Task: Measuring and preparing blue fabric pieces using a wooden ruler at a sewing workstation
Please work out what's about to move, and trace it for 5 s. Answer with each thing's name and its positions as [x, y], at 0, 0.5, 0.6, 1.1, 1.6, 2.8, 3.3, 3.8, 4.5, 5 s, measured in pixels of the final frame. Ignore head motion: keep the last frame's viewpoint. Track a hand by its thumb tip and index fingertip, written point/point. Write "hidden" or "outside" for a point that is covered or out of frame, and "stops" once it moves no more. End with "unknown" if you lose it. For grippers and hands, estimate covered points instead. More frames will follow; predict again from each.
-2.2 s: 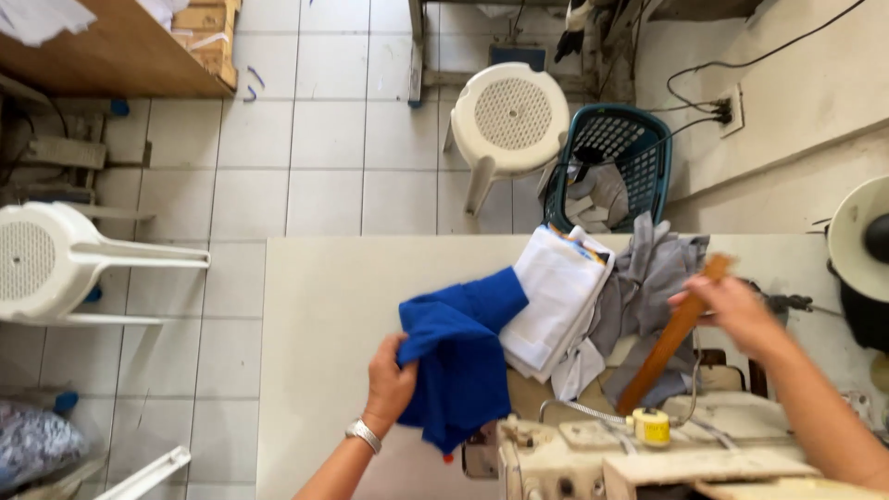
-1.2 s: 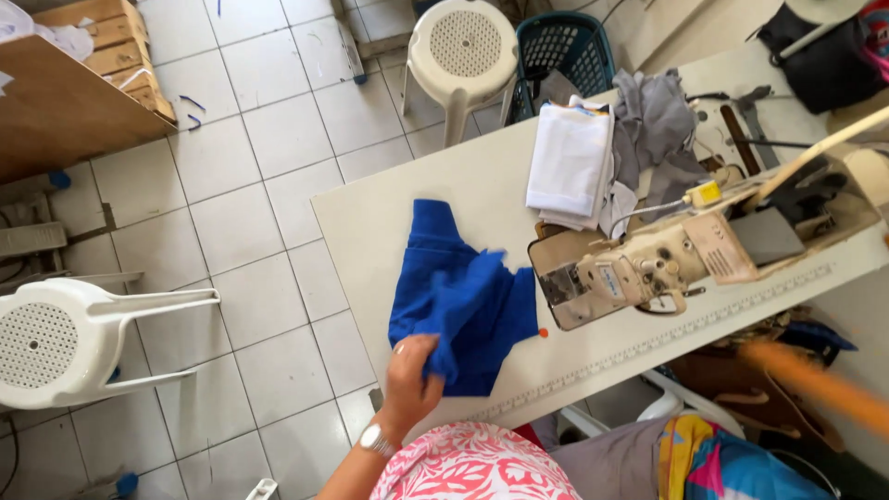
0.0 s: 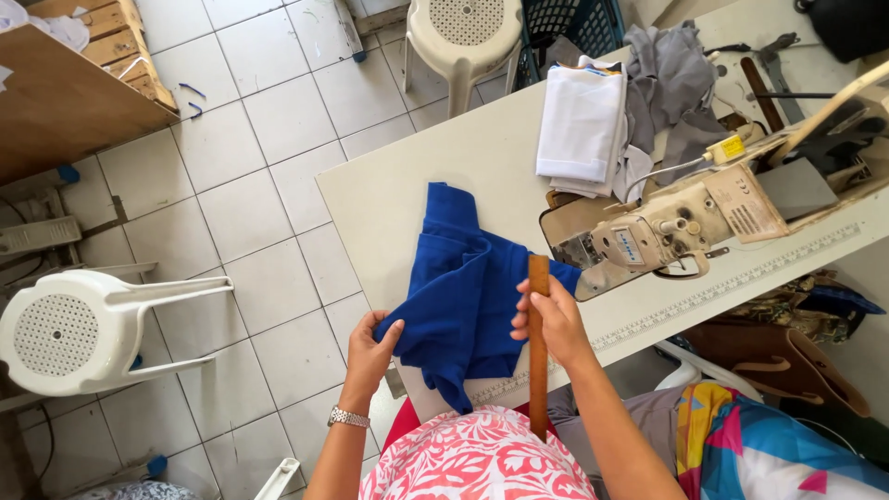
wooden ruler: [538, 347] [513, 320] [485, 328] [368, 381] [372, 375] [425, 279] stops
blue garment: [465, 299] [464, 290] [464, 291] [480, 282] [480, 285] [454, 292] [458, 289] [460, 292] stops
left hand: [399, 321]/[396, 320] [391, 356]/[389, 353] [390, 358]/[390, 354] [376, 356]/[384, 351] [377, 356]/[384, 351] [372, 355]/[365, 340] [363, 342]/[365, 338] [364, 340]/[365, 337] [361, 340]/[360, 337] [369, 348]/[364, 339]
right hand: [533, 291]/[520, 287] [547, 261]/[536, 252] [519, 277]/[512, 265] [400, 324]/[400, 320] [401, 319]/[402, 318] [462, 240]/[469, 241] [463, 236]/[469, 239] [459, 248]/[454, 237] [429, 269]/[430, 268] [428, 273]/[427, 271]

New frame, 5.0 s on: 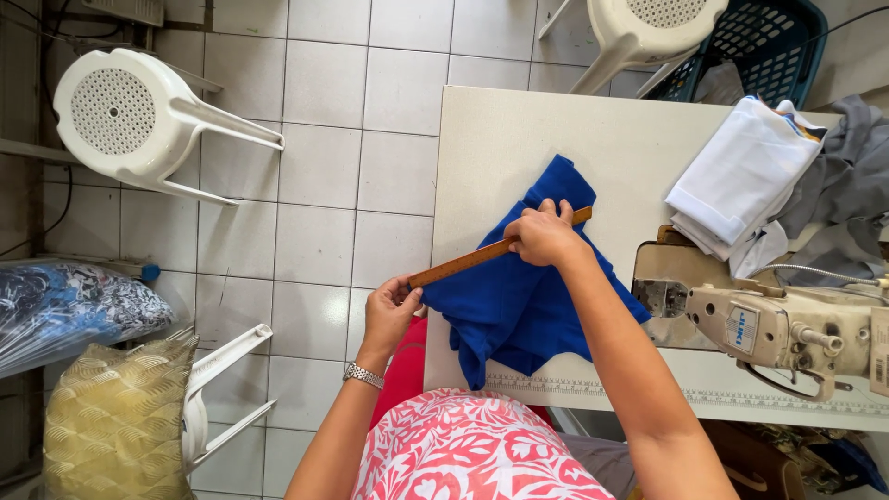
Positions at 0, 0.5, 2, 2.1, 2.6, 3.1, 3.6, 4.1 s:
wooden ruler: [499, 249] [495, 249] [503, 256] [503, 256] [504, 259] [510, 261] [515, 268] [518, 270]
right hand: [509, 246]/[507, 243] [507, 251]/[507, 245] [521, 253]/[529, 255] [523, 254]/[530, 257] [526, 257]/[534, 258] [533, 261]/[541, 262] [539, 267]/[546, 269] [543, 269]/[551, 272]

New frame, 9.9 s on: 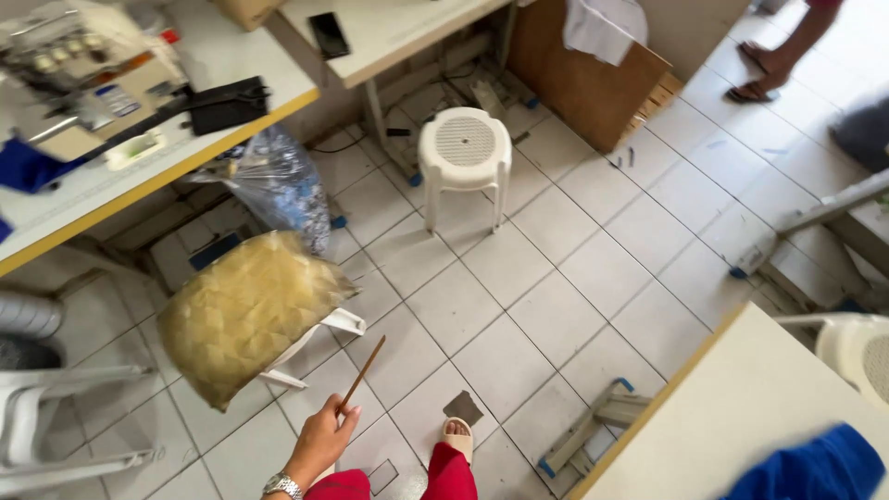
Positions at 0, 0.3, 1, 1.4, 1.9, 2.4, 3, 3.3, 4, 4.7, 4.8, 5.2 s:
wooden ruler: [353, 389] [243, 396] outside outside [41, 175] outside outside outside [79, 200] [127, 218] [141, 227] [115, 185]
blue fabric sleeve piece: [28, 164] [28, 164] [28, 164] [28, 164] [28, 164] [28, 164] outside outside [52, 199] [71, 207] [80, 211] [66, 206]
left hand: [357, 409]/[344, 422] [243, 411]/[258, 418] outside outside outside outside outside outside outside outside outside outside

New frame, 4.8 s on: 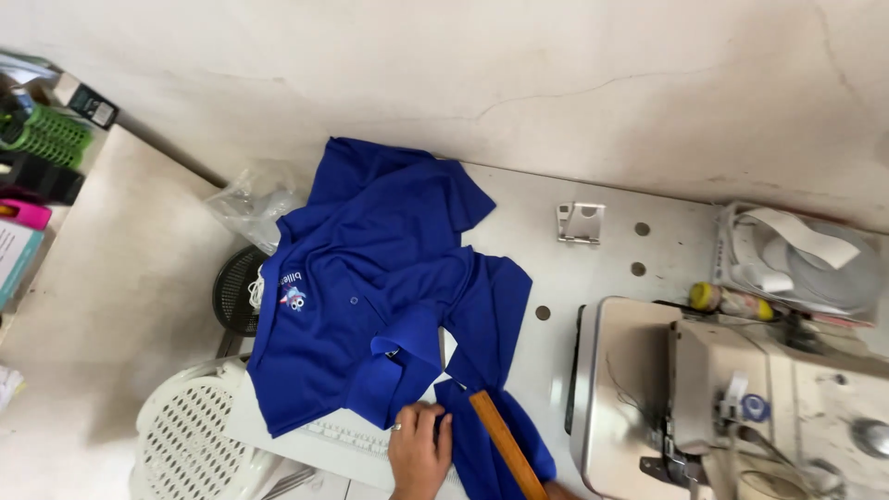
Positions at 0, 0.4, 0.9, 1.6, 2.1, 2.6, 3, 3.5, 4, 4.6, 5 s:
wooden ruler: [517, 461] [565, 487] outside outside outside [466, 469] outside outside [554, 471] [578, 475] [586, 482]
blue fabric sleeve piece: [493, 444] [498, 478] outside [488, 462] outside outside outside outside [471, 474] [494, 488] [492, 496]
left hand: [448, 417]/[443, 411] [420, 472]/[416, 462] outside [417, 496]/[380, 461] outside outside outside outside [432, 419]/[433, 415] [445, 439]/[446, 436] [448, 454]/[450, 450]
right hand: outside/[524, 487] outside outside outside outside outside outside outside outside outside outside

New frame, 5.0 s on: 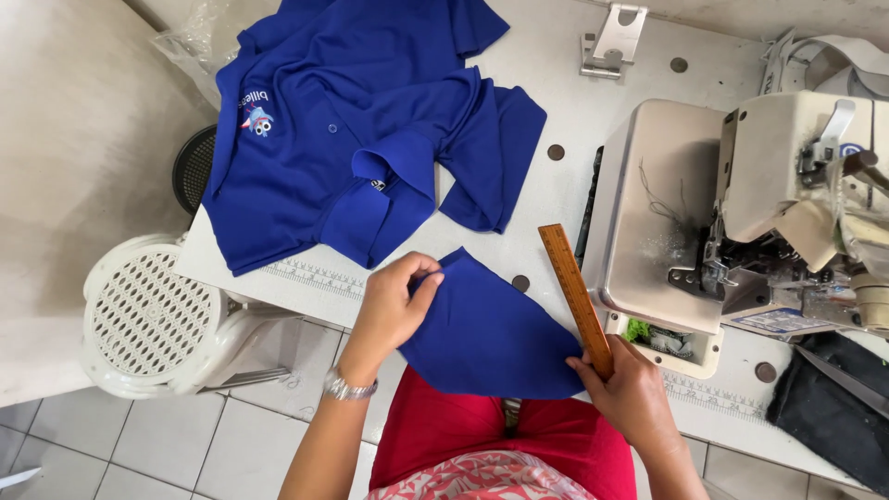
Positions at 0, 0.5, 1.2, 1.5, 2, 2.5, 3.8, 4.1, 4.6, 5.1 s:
wooden ruler: [588, 326] [590, 325] [576, 370] [562, 368] [556, 365] [542, 353] [538, 357] [536, 357] stops
blue fabric sleeve piece: [483, 333] [485, 330] [484, 322] [489, 292] stops
left hand: [438, 275]/[440, 273] [438, 267]/[437, 262] [443, 249]/[445, 241] [485, 203]/[492, 207] [421, 324]/[414, 308] [419, 350]/[419, 331] [410, 354]/[409, 330] [410, 354]/[408, 332] [409, 352]/[414, 339] [526, 386]/[539, 374]
right hand: [572, 363]/[592, 362] [576, 363]/[596, 364] [567, 400]/[568, 380] [535, 408]/[553, 370] [567, 370]/[572, 369] [531, 342]/[557, 353] [610, 382]/[616, 345] [605, 379]/[605, 350] [603, 379]/[612, 352] [598, 438]/[604, 430]

